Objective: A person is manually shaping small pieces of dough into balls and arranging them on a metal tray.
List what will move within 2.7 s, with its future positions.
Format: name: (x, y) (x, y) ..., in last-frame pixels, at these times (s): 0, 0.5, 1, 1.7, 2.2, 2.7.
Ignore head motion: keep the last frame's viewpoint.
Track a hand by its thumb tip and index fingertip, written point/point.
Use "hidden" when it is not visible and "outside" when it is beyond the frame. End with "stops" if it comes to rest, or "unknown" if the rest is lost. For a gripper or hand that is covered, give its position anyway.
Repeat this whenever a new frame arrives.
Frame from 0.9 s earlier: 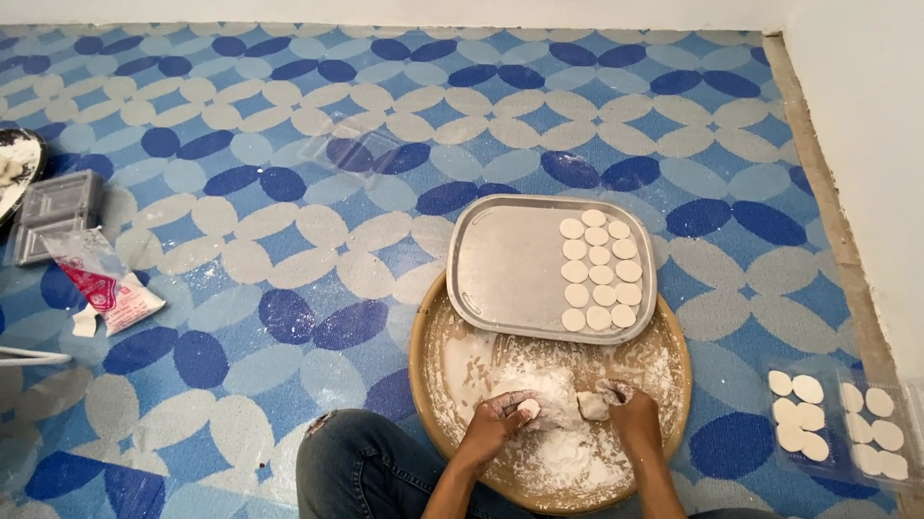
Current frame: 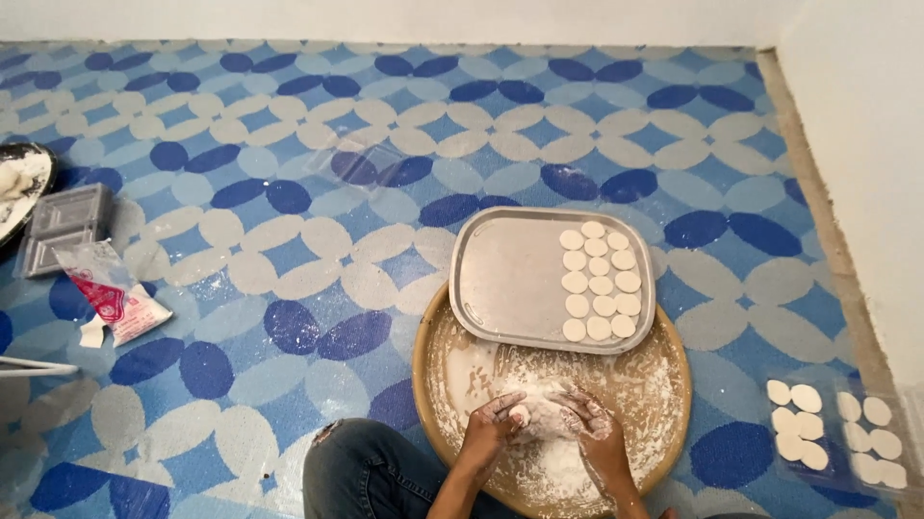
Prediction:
small dough ball: (518, 415) (541, 431) (559, 457) (550, 467) (560, 453) (548, 457)
left hand: (517, 420)/(518, 403) (520, 434)/(534, 404) (548, 460)/(556, 432) (549, 464)/(557, 437) (547, 443)/(558, 450) (548, 462)/(550, 457)
right hand: (568, 430)/(577, 395) (550, 443)/(552, 420) (582, 478)/(573, 448) (579, 486)/(569, 454) (569, 474)/(568, 443) (574, 485)/(572, 444)

